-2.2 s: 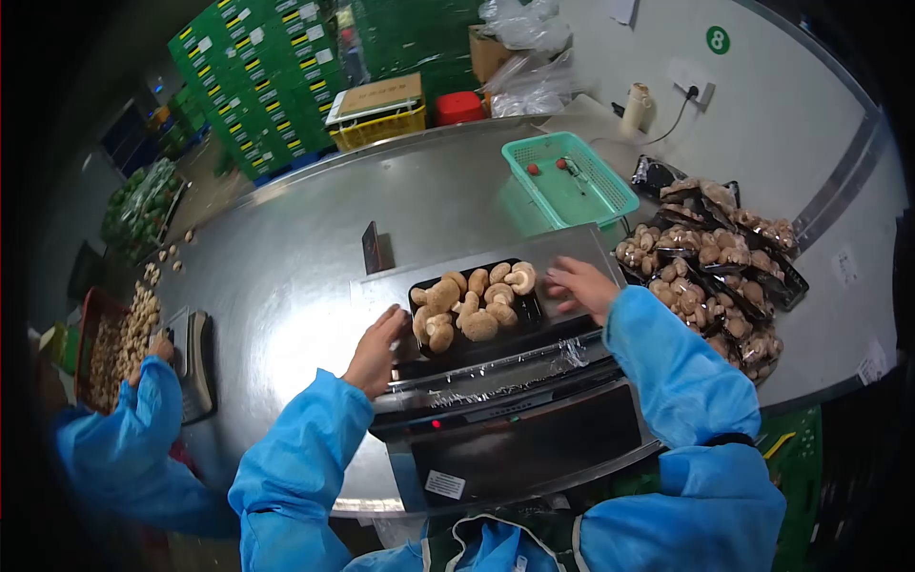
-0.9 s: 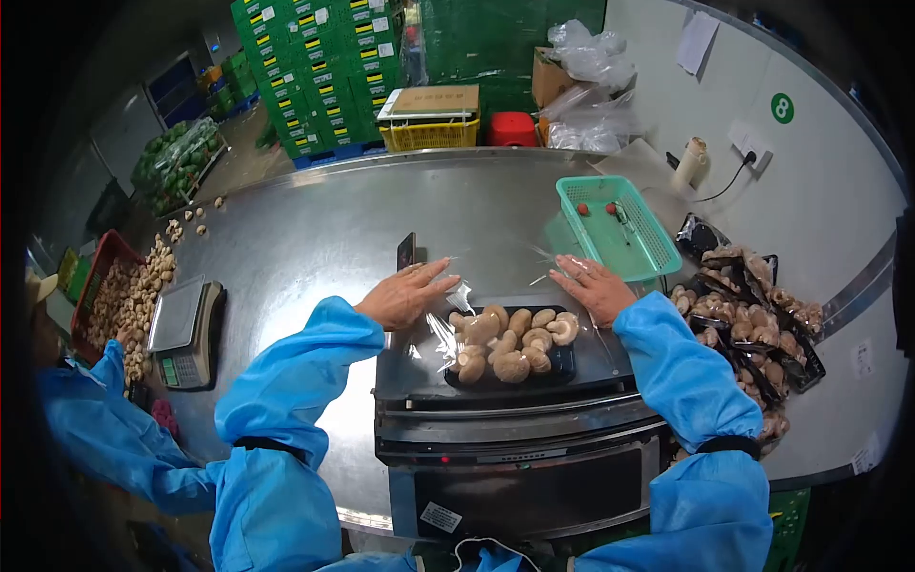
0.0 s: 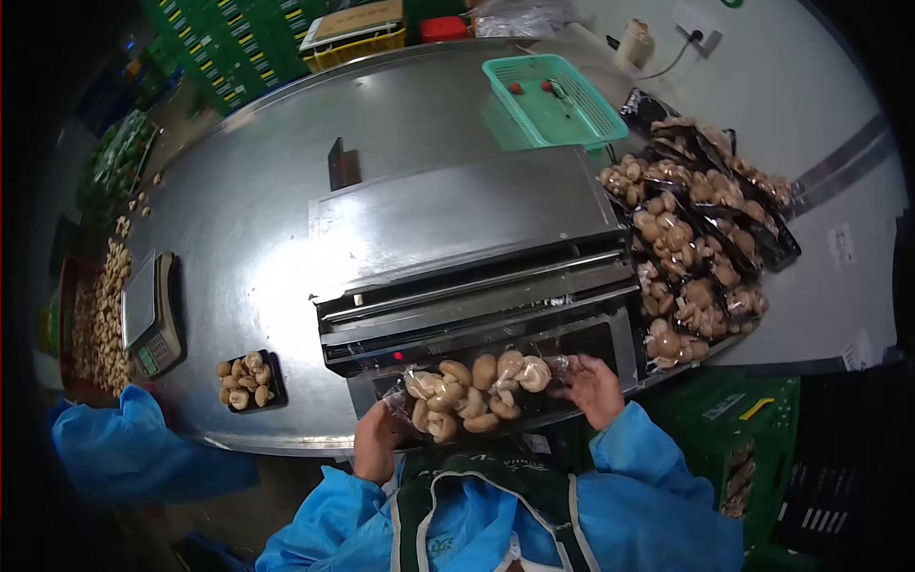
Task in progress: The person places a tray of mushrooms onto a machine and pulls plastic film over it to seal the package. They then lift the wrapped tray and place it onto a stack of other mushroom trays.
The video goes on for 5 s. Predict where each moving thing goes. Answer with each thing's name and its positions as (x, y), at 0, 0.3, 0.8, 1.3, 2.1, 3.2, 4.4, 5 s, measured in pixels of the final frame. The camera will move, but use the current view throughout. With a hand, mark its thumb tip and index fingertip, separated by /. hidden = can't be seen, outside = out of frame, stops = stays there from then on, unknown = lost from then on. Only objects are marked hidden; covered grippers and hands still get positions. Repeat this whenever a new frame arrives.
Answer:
black tray of mushrooms: (475, 393) (477, 387) (511, 414) (491, 538) (476, 465) hidden (693, 140) (693, 140)
black tray of mushrooms: (250, 382) (250, 382) (250, 382) (250, 382) (250, 382) (250, 382) (430, 224) (430, 222)
clear plastic film: (475, 389) (477, 384) (511, 409) (491, 526) (483, 466) hidden (456, 314) (462, 297)
left hand: (383, 403)/(401, 399) (396, 393)/(403, 399) (457, 373)/(449, 372) (499, 509)/(513, 511) (407, 455)/(461, 412) (205, 389)/(201, 383) (355, 214)/(371, 214) (386, 314)/(391, 303)
right hand: (580, 356)/(556, 358) (556, 351)/(551, 362) (587, 408)/(582, 413) (566, 522)/(553, 530) (573, 458)/(540, 458) (378, 232)/(372, 220) (502, 193)/(496, 193) (538, 262)/(541, 264)

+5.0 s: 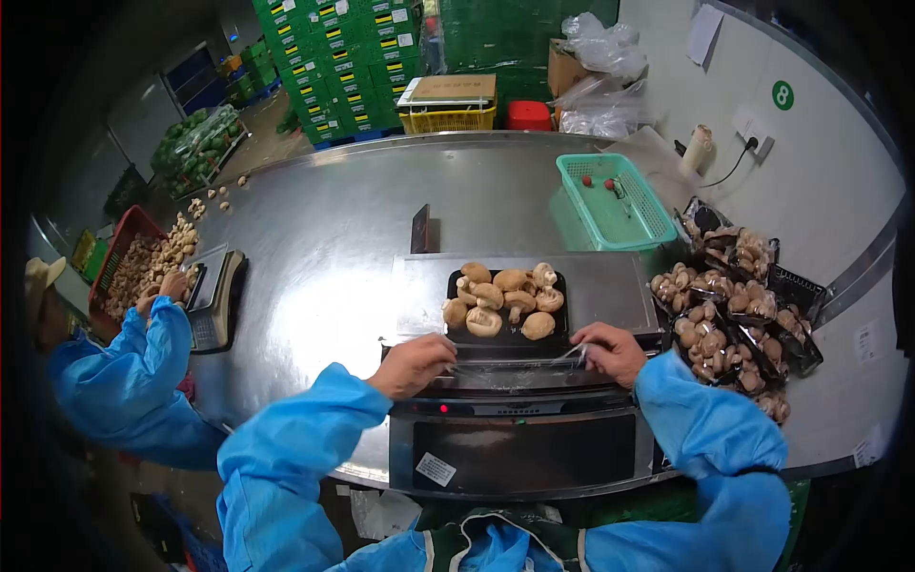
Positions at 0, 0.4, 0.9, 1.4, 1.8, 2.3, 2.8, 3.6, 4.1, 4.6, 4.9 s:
black tray of mushrooms: (505, 303) (505, 303) (503, 310) (502, 473) (496, 461) (520, 479) (471, 552) (463, 568) (509, 521) (810, 323) (793, 302)
clear plastic film: (515, 369) (516, 237) (508, 307) (503, 471) (491, 459) (515, 470) (477, 544) (514, 546) (507, 503) (800, 317) hidden
left hand: (448, 368)/(455, 361) (405, 231)/(417, 208) (455, 284)/(467, 262) (441, 454)/(456, 456) (433, 446)/(440, 453) (485, 430)/(475, 427) (445, 508)/(475, 501) (420, 524)/(445, 517) (449, 492)/(468, 494) (585, 476)/(596, 464) (490, 475)/(504, 461)
right hand: (585, 350)/(587, 353) (632, 243)/(630, 224) (566, 286)/(552, 267) (572, 450)/(562, 453) (569, 444)/(567, 451) (587, 494)/(581, 492) (514, 565)/(494, 561) outside/(455, 547) (576, 517)/(559, 504) (837, 360)/(827, 344) (816, 329)/(817, 339)

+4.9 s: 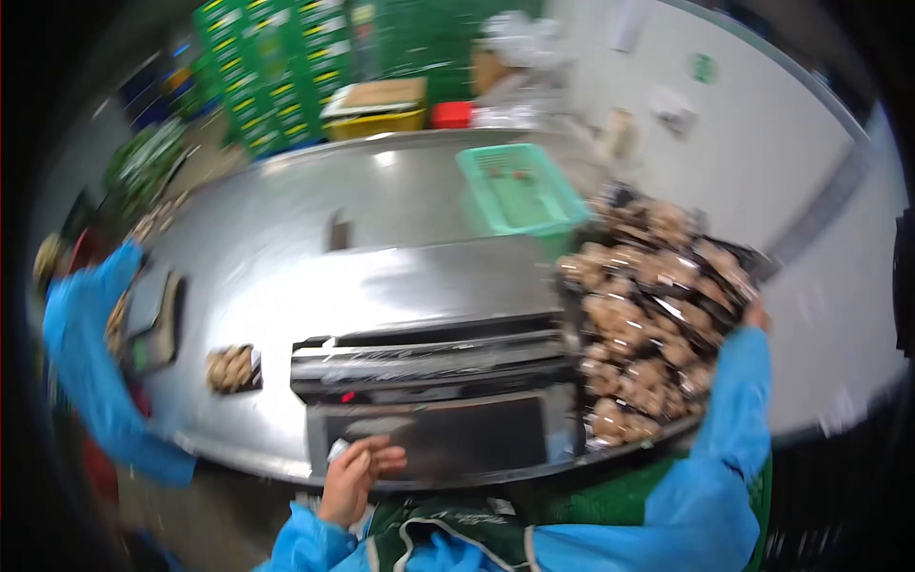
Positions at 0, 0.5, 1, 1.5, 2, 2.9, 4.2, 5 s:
black tray of mushrooms: (233, 368) (233, 368) (220, 362) (318, 287) (357, 287) (357, 287) (399, 422) (422, 482)
clear plastic film: hidden hidden hidden (425, 373) (425, 373) (442, 363) (437, 422) (433, 473)
left hand: (366, 452)/(386, 442) (189, 380)/(189, 379) (192, 356)/(207, 359) (278, 265)/(301, 270) (289, 338)/(293, 319) (327, 364)/(340, 359) (338, 400)/(355, 408) (338, 455)/(335, 466)
right hand: (752, 295)/(756, 305) (245, 377)/(250, 368) (238, 354)/(250, 340) (386, 265)/(392, 259) (509, 346)/(479, 339) (471, 332)/(464, 327) (476, 392)/(464, 401) (525, 473)/(519, 488)

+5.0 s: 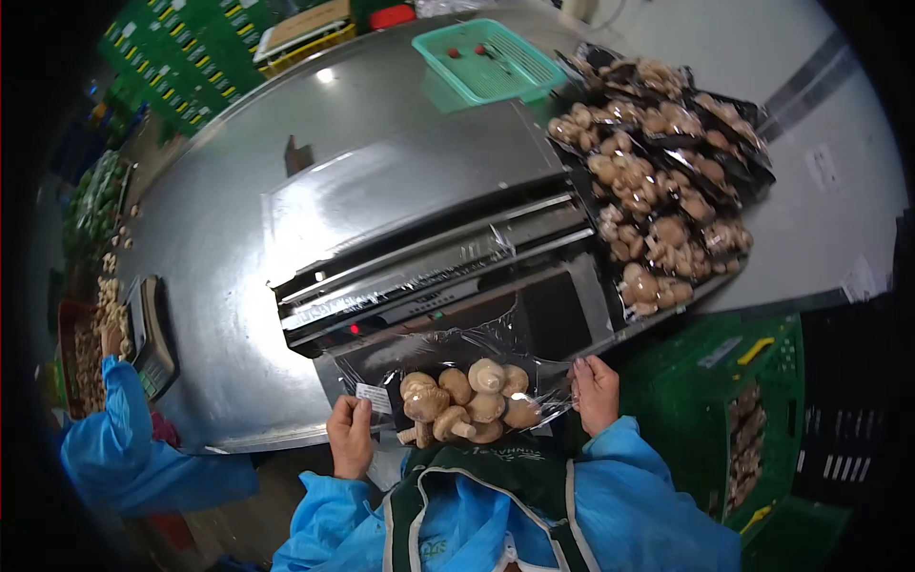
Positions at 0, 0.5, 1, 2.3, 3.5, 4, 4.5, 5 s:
black tray of mushrooms: (466, 402) (474, 401) (464, 498) (738, 124) hidden (743, 97) stops
black tray of mushrooms: hidden hidden hidden (198, 348) (215, 354) (235, 228) (366, 194) (366, 194)
clear plastic film: (466, 383) (456, 384) (460, 474) (704, 141) hidden (439, 285) (439, 285) (419, 261)
left hand: (364, 400)/(365, 414) (400, 368)/(389, 371) (469, 472)/(493, 439) (479, 256)/(515, 220) (192, 360)/(205, 356) (184, 238)/(209, 227) (273, 258)/(268, 230) (284, 279)/(292, 279)
right hand: (574, 361)/(571, 381) (563, 366)/(554, 372) (498, 474)/(478, 469) (795, 165)/(776, 150) (227, 334)/(232, 324) (277, 176)/(300, 165) (494, 162)/(475, 134) (481, 207)/(478, 211)

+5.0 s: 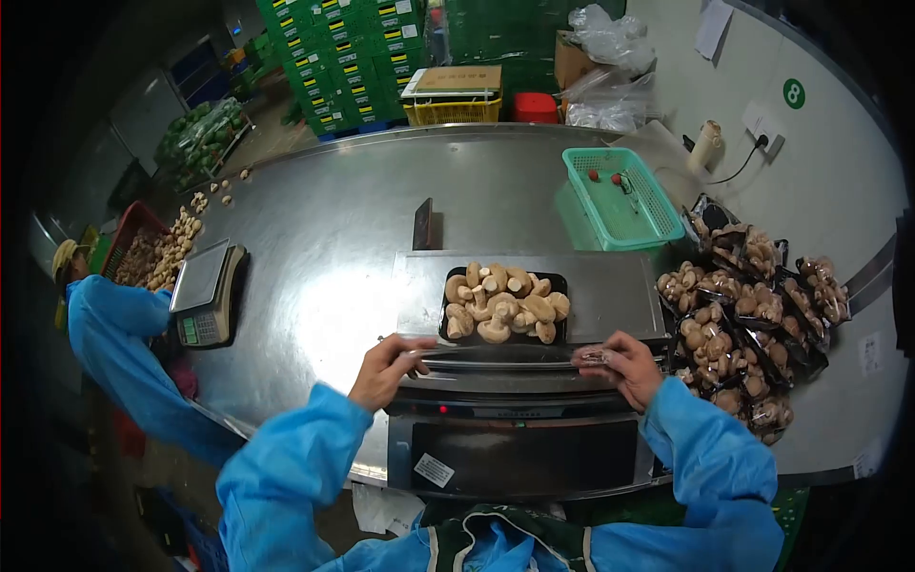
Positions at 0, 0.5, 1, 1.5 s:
black tray of mushrooms: (503, 305) (503, 305) (505, 328) (502, 459)
clear plastic film: (508, 360) (517, 234) (517, 337) (499, 461)
left hand: (414, 352)/(421, 355) (421, 239)/(460, 223) (434, 304)/(453, 299) (424, 449)/(433, 449)
right hand: (602, 360)/(598, 363) (599, 248)/(569, 225) (579, 305)/(563, 302) (596, 438)/(579, 440)

